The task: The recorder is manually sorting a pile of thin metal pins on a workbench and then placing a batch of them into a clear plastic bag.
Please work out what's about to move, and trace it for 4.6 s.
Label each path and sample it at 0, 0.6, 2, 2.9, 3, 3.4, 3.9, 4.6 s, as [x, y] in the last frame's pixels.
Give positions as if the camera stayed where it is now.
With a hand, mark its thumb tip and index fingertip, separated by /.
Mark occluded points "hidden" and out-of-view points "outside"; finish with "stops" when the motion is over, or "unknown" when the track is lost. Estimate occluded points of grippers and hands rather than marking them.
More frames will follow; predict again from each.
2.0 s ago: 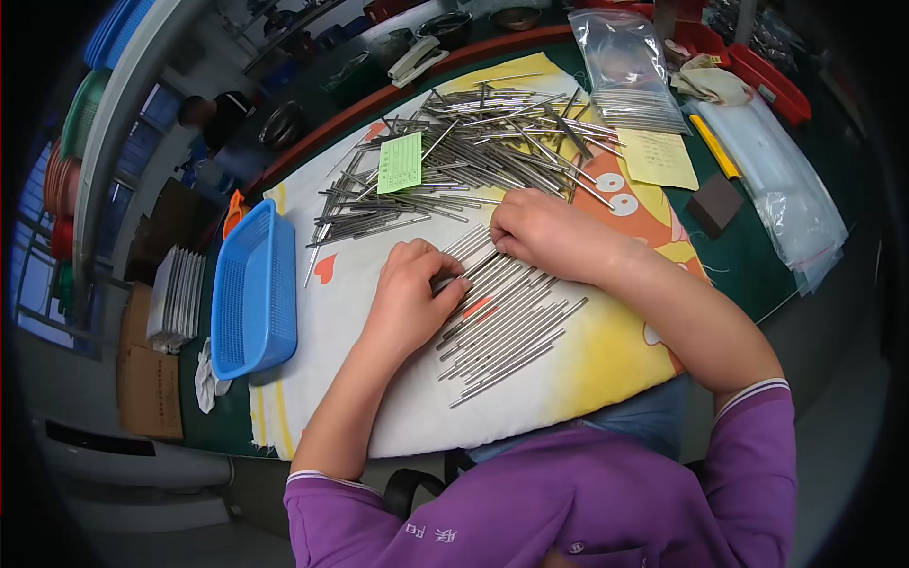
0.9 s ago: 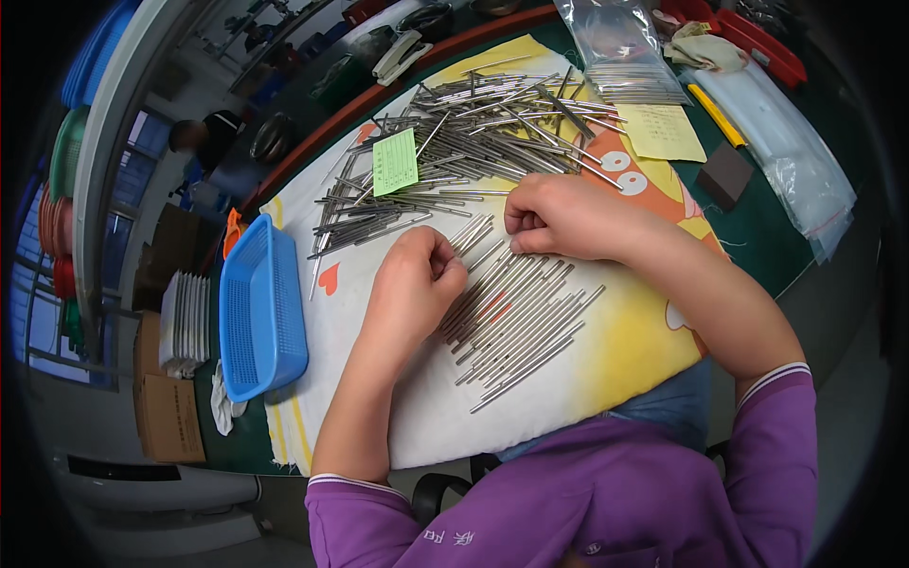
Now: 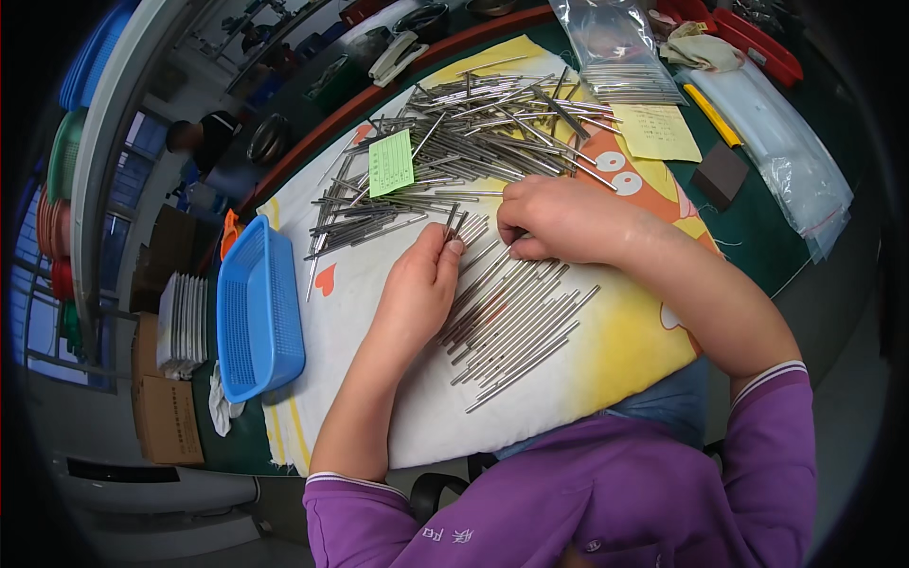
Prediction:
bunch of thin metal pins: [508, 310] [513, 312] [511, 313] [516, 327] [514, 322] [510, 327] [500, 318] [486, 313]
left hand: [461, 245]/[457, 252] [473, 272]/[463, 263] [456, 248]/[460, 251] [484, 273]/[475, 266] [463, 258]/[461, 255] [389, 203]/[398, 215] [510, 280]/[495, 264] [511, 288]/[489, 270]
right hand: [518, 249]/[516, 235] [508, 245]/[511, 234] [538, 258]/[534, 246] [513, 253]/[505, 229] [538, 273]/[524, 237] [588, 287]/[558, 261] [557, 264]/[551, 254] [551, 288]/[544, 275]

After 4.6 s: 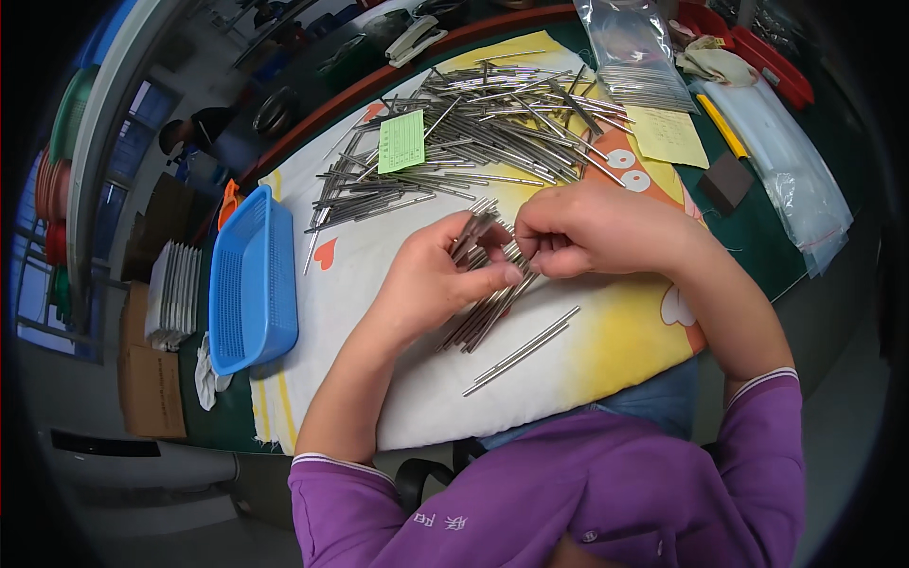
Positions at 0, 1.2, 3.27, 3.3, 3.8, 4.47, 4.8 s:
bunch of thin metal pins: [489, 295] [461, 297] [394, 321] [392, 320] [391, 313] [411, 304] [437, 309]
left hand: [516, 271]/[494, 252] [454, 232]/[441, 188] [415, 403]/[378, 356] [411, 400]/[374, 357] [432, 393]/[396, 351] [432, 387]/[398, 339] [442, 403]/[398, 342]
right hand: [555, 275]/[549, 262] [501, 282]/[498, 270] [415, 368]/[366, 323] [404, 367]/[358, 324] [481, 361]/[424, 301] [353, 203]/[347, 260] [431, 138]/[408, 202]

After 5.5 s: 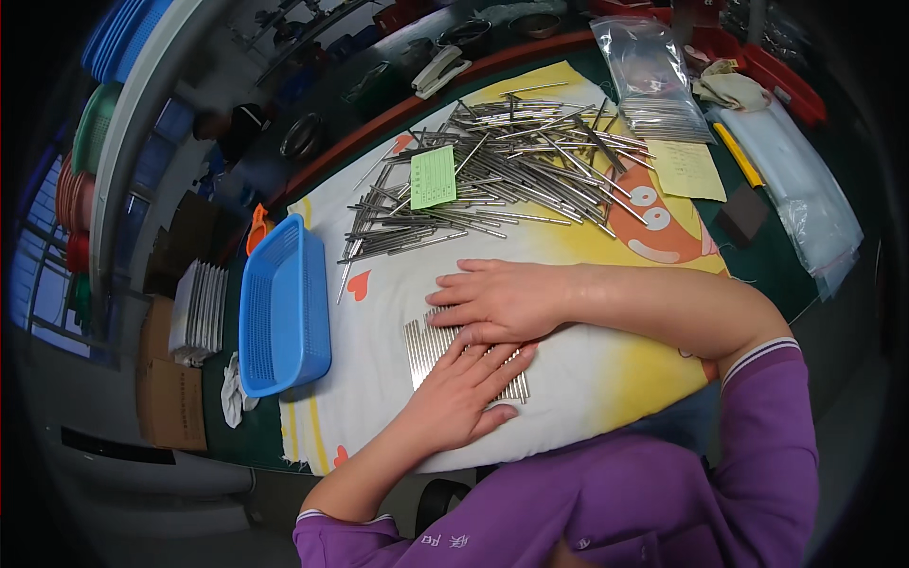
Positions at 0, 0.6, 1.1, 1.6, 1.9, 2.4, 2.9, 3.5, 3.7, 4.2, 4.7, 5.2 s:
bunch of thin metal pins: [463, 352] [425, 357] [416, 355] [408, 365] stops
bunch of thin metal pins: hidden hidden [556, 156] [536, 158] [528, 145] [571, 206] [589, 185] [561, 196] [557, 183] [544, 213] [557, 211] [603, 217]
left hand: [511, 412]/[529, 349] [508, 426]/[510, 348] [465, 409]/[467, 348] [440, 391]/[437, 334] [488, 228]/[429, 177] [520, 282]/[531, 271] [524, 272]/[525, 259] [515, 235]/[503, 233] [516, 227]/[506, 226] [499, 198]/[518, 188] [490, 210]/[507, 170] [320, 192]/[370, 133]
right hand: [468, 339]/[434, 313] [552, 218]/[561, 173] [546, 199]/[540, 184] [542, 184]/[547, 173] [534, 174]/[530, 153] [533, 186]/[535, 196] [607, 196]/[578, 178] [575, 196]/[554, 196] [562, 187]/[544, 175] [512, 205]/[497, 193] [530, 207]/[526, 180] [558, 248]/[558, 234]

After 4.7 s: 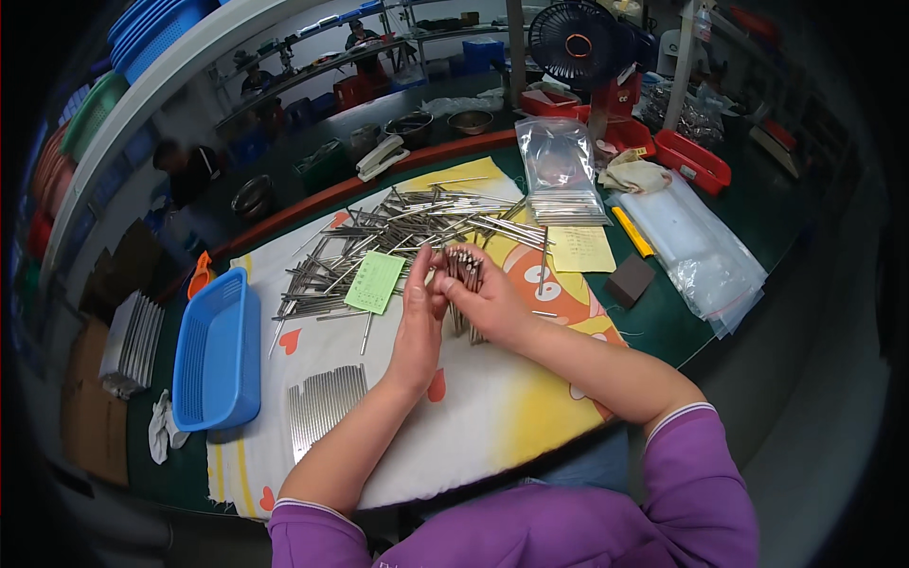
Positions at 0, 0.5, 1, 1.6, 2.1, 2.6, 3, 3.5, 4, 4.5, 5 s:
bunch of thin metal pins: [463, 284] [494, 283] [460, 297] [439, 292] [405, 329] [531, 280] [481, 278] [429, 307] [425, 364] [445, 348] [465, 364]
left hand: [408, 280]/[425, 249] [282, 245]/[325, 205] [258, 247]/[299, 207] [460, 299]/[408, 231] [347, 253]/[367, 270] [341, 256]/[379, 251] [297, 243]/[333, 219] [299, 245]/[341, 224] [435, 393]/[416, 352] [452, 381]/[404, 327] [481, 418]/[431, 355]
right hand: [441, 280]/[439, 258] [457, 306]/[459, 298] [422, 322]/[430, 318] [411, 335]/[415, 334] [413, 364]/[394, 318] [495, 286]/[477, 283] [435, 292]/[429, 303] [411, 329]/[424, 337] [433, 375]/[433, 352] [466, 366]/[432, 299] [497, 385]/[476, 315]

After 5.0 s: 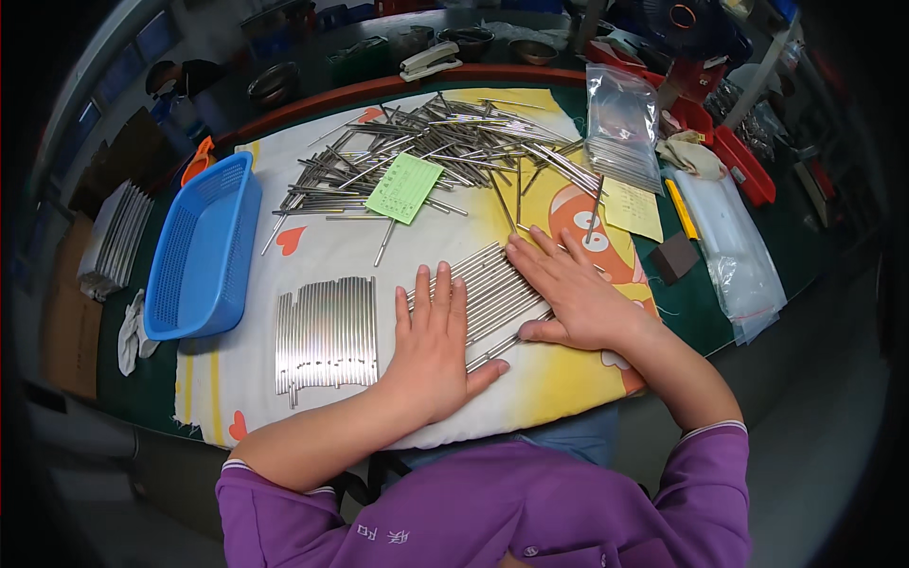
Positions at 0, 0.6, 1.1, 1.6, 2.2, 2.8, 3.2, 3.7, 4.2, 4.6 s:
left hand: [494, 364]/[454, 283] [491, 347]/[450, 270] [437, 277]/[436, 272] [439, 279]/[436, 274] [440, 278]/[435, 258] [442, 279]/[438, 269] stops
right hand: [519, 331]/[513, 249] [514, 255]/[514, 243] [516, 261]/[515, 247] [502, 255]/[498, 243] [517, 270]/[512, 262] [516, 272]/[509, 262] [516, 276]/[517, 268] [502, 254]/[496, 237] [549, 300]/[543, 285] [549, 299]/[544, 285]

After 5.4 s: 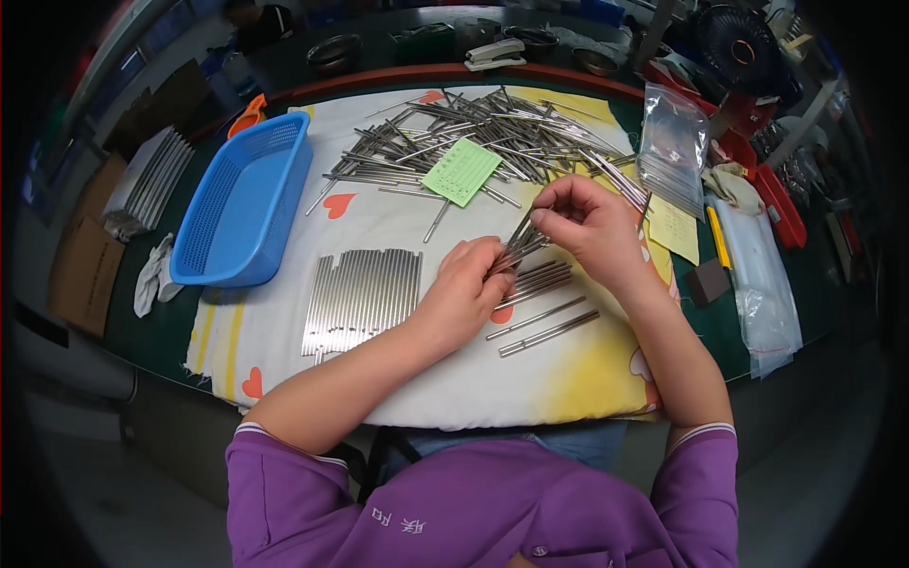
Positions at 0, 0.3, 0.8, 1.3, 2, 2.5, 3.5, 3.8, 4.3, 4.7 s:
bunch of thin metal pins: [528, 277] [514, 257] [541, 295] [546, 297] [513, 301] [493, 299] [487, 302] [480, 303] [468, 307] [472, 318]
left hand: [504, 272]/[507, 258] [501, 252]/[508, 243] [525, 346]/[509, 245] [509, 315]/[507, 290] [480, 371]/[478, 308] [466, 386]/[467, 316] [475, 405]/[506, 370] [508, 437]/[544, 396] [493, 439]/[524, 372] [456, 413]/[463, 340]
right hand: [537, 220]/[536, 199] [517, 264]/[516, 185] [707, 235]/[665, 257] [575, 341]/[565, 315] [559, 313]/[532, 297] [489, 346]/[460, 280] [555, 282]/[495, 253] [481, 187]/[432, 201] [438, 199]/[391, 231] [516, 306]/[478, 272]

